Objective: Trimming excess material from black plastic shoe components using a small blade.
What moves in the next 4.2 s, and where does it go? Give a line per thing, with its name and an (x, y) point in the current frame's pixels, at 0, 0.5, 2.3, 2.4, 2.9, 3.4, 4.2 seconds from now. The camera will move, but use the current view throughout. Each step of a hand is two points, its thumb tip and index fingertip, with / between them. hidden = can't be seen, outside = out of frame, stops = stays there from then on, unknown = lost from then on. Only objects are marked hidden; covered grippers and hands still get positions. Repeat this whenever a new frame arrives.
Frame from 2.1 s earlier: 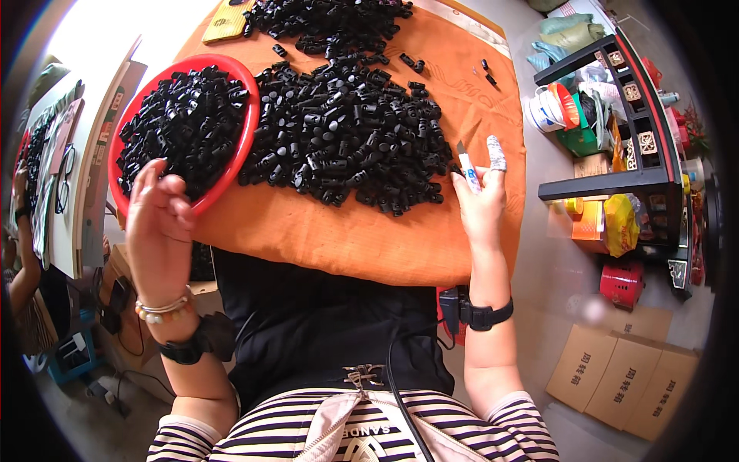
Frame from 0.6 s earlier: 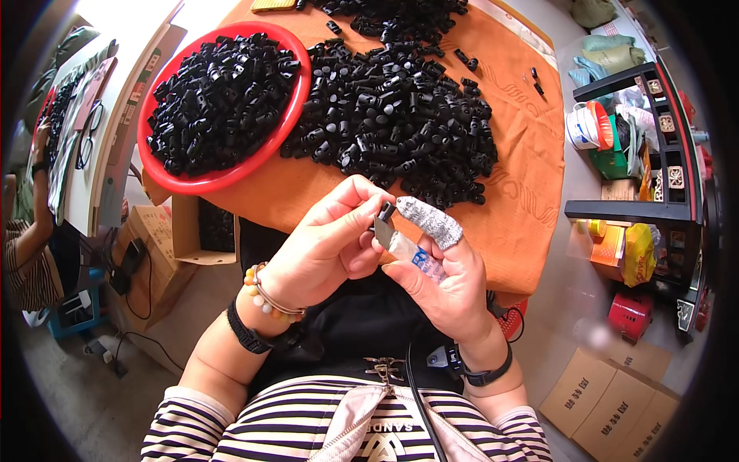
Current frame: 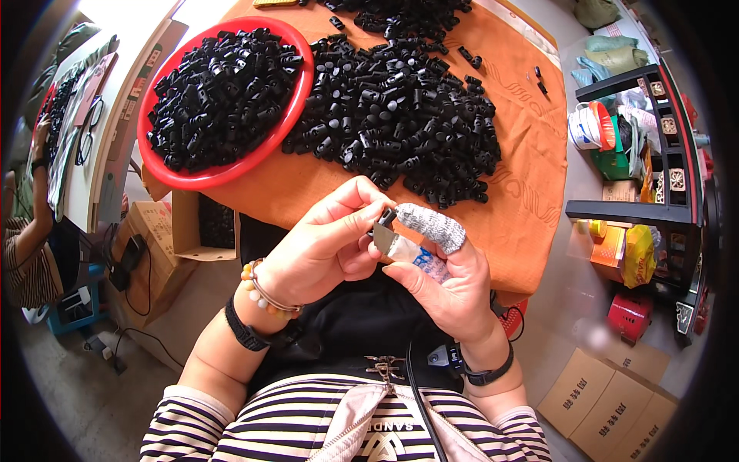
small blade with wrapped handle: (405, 249) (409, 246) (413, 193) (431, 188) (503, 185) (506, 189) (492, 188)
black plastic shoe component: (385, 219) (377, 229) (379, 231) (362, 215) hidden hidden hidden
left hand: (371, 207)/(380, 211) (369, 209)/(379, 217) (372, 210)/(384, 219) (351, 195)/(370, 204) (143, 145)/(161, 109) (216, 137)/(239, 107) (390, 219)/(399, 206)
right hand: (392, 272)/(406, 210) (396, 271)/(401, 221) (396, 214)/(411, 162) (422, 206)/(431, 159) (499, 195)/(498, 167) (485, 191)/(520, 163) (481, 199)/(511, 163)

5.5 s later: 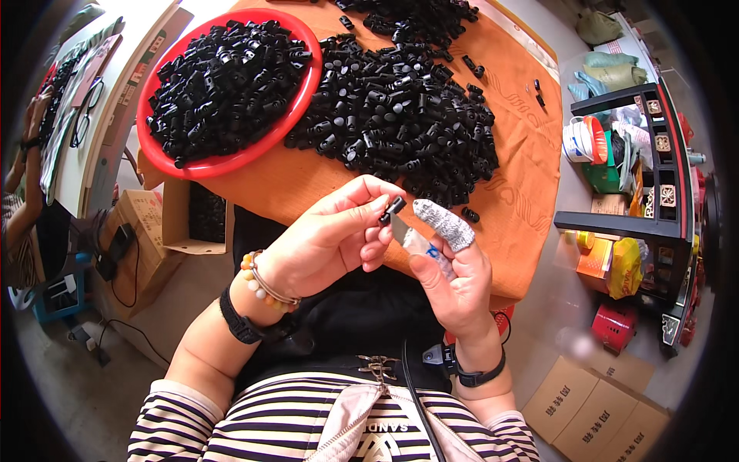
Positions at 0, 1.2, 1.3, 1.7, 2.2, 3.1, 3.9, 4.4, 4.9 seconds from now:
small blade with wrapped handle: (418, 244) (409, 245) (414, 241) (411, 249) (412, 249) (473, 202) (477, 212) (428, 240) (427, 239)
black plastic shoe component: (393, 210) (392, 214) (387, 219) (394, 217) (392, 220) (353, 182) hidden hidden hidden
black plastic shoe component: (470, 215) (470, 215) (470, 215) (470, 215) (470, 215) hidden hidden hidden (406, 244)
left hand: (381, 203)/(403, 193) (376, 208)/(395, 201) (378, 211)/(396, 199) (378, 213)/(399, 197) (376, 212)/(396, 211) (336, 175)/(358, 162) (308, 145)/(328, 136) (404, 233)/(419, 235) (394, 229)/(418, 226)
right hand: (411, 259)/(424, 209) (406, 254)/(414, 211) (408, 254)/(415, 211) (406, 264)/(418, 215) (405, 262)/(417, 216) (446, 212)/(479, 172) (462, 219)/(492, 188) (413, 256)/(447, 191) (402, 258)/(444, 188)

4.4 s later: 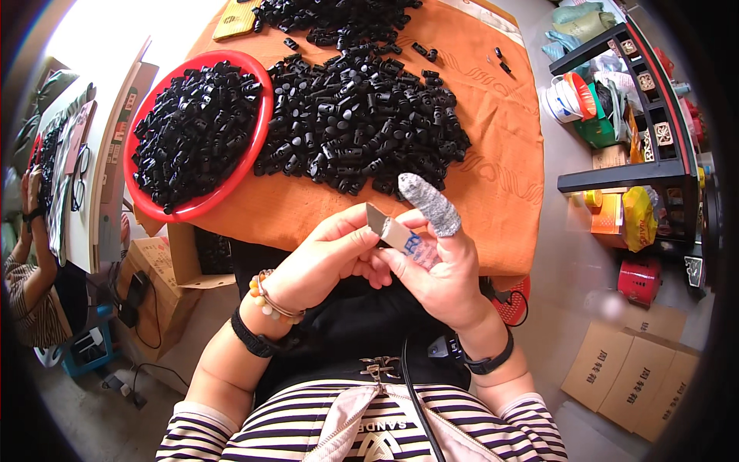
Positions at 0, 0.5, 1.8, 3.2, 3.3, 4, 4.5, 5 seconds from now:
small blade with wrapped handle: (400, 236) (393, 235) (377, 250) (372, 250) (371, 250) (372, 250) (395, 209) (396, 196)
black plastic shoe component: hidden (369, 244) (348, 220) (345, 219) (344, 219) (340, 221) (347, 227) (361, 234)
left hand: (374, 233)/(392, 232) (359, 232)/(391, 223) (339, 224)/(354, 204) (328, 203)/(357, 202) (325, 205)/(354, 201) (321, 209)/(353, 206) (325, 204)/(363, 208) (352, 227)/(380, 213)
right hand: (389, 254)/(408, 183) (375, 258)/(398, 181) (372, 264)/(377, 214) (367, 265)/(373, 215) (365, 264)/(374, 216) (365, 264)/(370, 220) (394, 231)/(403, 180) (382, 217)/(393, 170)

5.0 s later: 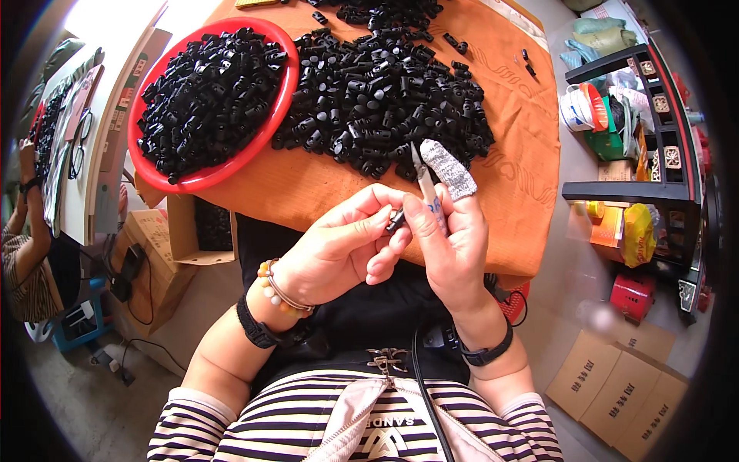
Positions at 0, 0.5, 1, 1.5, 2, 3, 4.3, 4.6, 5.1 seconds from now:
small blade with wrapped handle: (426, 185) (408, 231) (407, 233) (406, 233) (412, 230) (420, 222) (459, 196) (473, 187) (448, 189)
black plastic shoe component: (395, 221) (392, 205) (392, 205) (390, 205) (389, 209) (382, 214) (289, 137) hidden hidden
left hand: (381, 212)/(409, 200) (372, 206)/(398, 187) (372, 206)/(393, 186) (373, 206)/(393, 188) (370, 207)/(393, 192) (365, 203)/(394, 190) (269, 134)/(292, 121) (153, 107)/(165, 80) (353, 182)/(364, 170)
right hand: (411, 205)/(424, 158) (404, 242)/(412, 193) (401, 241)/(414, 202) (401, 241)/(411, 203) (406, 242)/(413, 203) (412, 233)/(423, 185) (441, 202)/(454, 165) (459, 194)/(474, 164) (433, 198)/(464, 160)

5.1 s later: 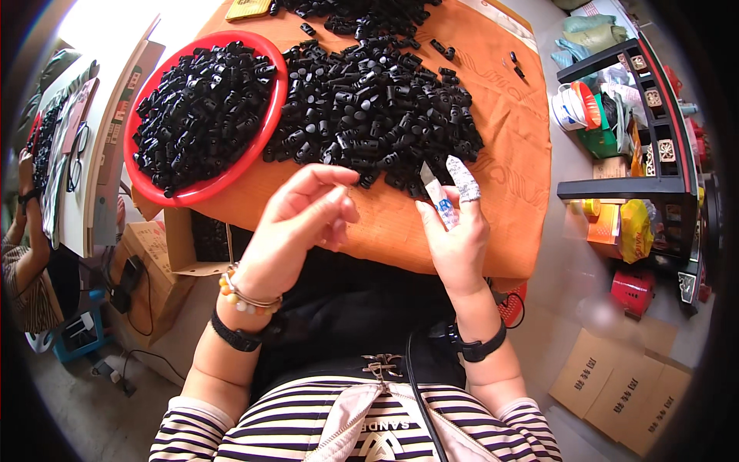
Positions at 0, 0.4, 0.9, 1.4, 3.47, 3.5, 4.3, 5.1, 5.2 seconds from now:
small blade with wrapped handle: (438, 195) (436, 194) (407, 220) (387, 237) (386, 248) (385, 248) (383, 249) (408, 209) (399, 209)
black plastic shoe component: hidden hidden (383, 214) (364, 207) (372, 221) (371, 221) (367, 221) (370, 231) (373, 232)
left hand: (341, 192)/(352, 180) (373, 214)/(380, 213) (369, 201)/(384, 206) (349, 192)/(369, 194) (355, 198)/(366, 210) (356, 198)/(367, 210) (354, 203)/(367, 210) (362, 207)/(373, 222) (367, 208)/(377, 223)
right hand: (424, 204)/(452, 165) (432, 202)/(451, 166) (394, 232)/(417, 176) (382, 249)/(399, 199) (381, 262)/(390, 215) (382, 262)/(391, 215) (380, 267)/(388, 213) (407, 227)/(415, 177) (385, 228)/(399, 176)

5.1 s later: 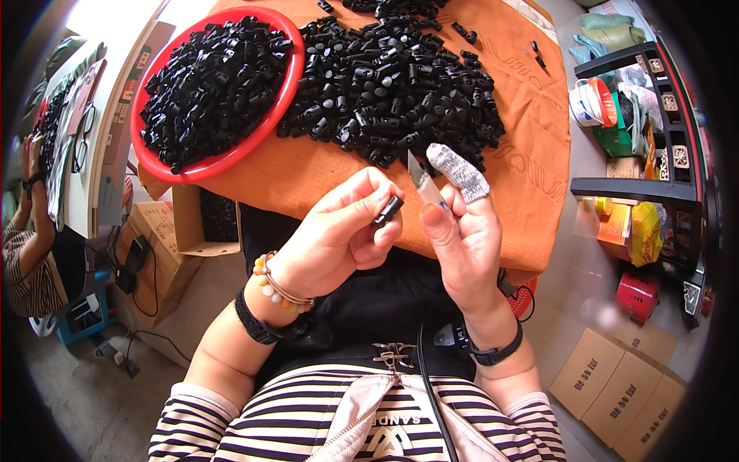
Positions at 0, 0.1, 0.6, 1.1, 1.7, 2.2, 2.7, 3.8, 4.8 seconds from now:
small blade with wrapped handle: (428, 191) (419, 190) (485, 163) (501, 179) (436, 174) (427, 202) (445, 187) (406, 222) (419, 180)
black plastic shoe component: (388, 211) (391, 213) (337, 158) hidden hidden hidden hidden hidden hidden
black plastic shoe component: hidden hidden hidden hidden hidden (409, 208) (413, 209) (385, 188) (390, 217)
left hand: (381, 186)/(392, 202) (386, 188)/(395, 204) (319, 147)/(347, 140) (164, 106)/(190, 63) (391, 197)/(402, 187) (399, 198)/(405, 199) (401, 217)/(404, 205) (368, 175)/(384, 182) (382, 197)/(403, 190)
right hand: (427, 209)/(436, 158) (405, 209)/(419, 156) (482, 174)/(474, 144) (479, 177)/(501, 151) (426, 183)/(450, 144) (415, 219)/(438, 155) (431, 207)/(440, 159) (403, 234)/(408, 187) (402, 195)/(413, 150)

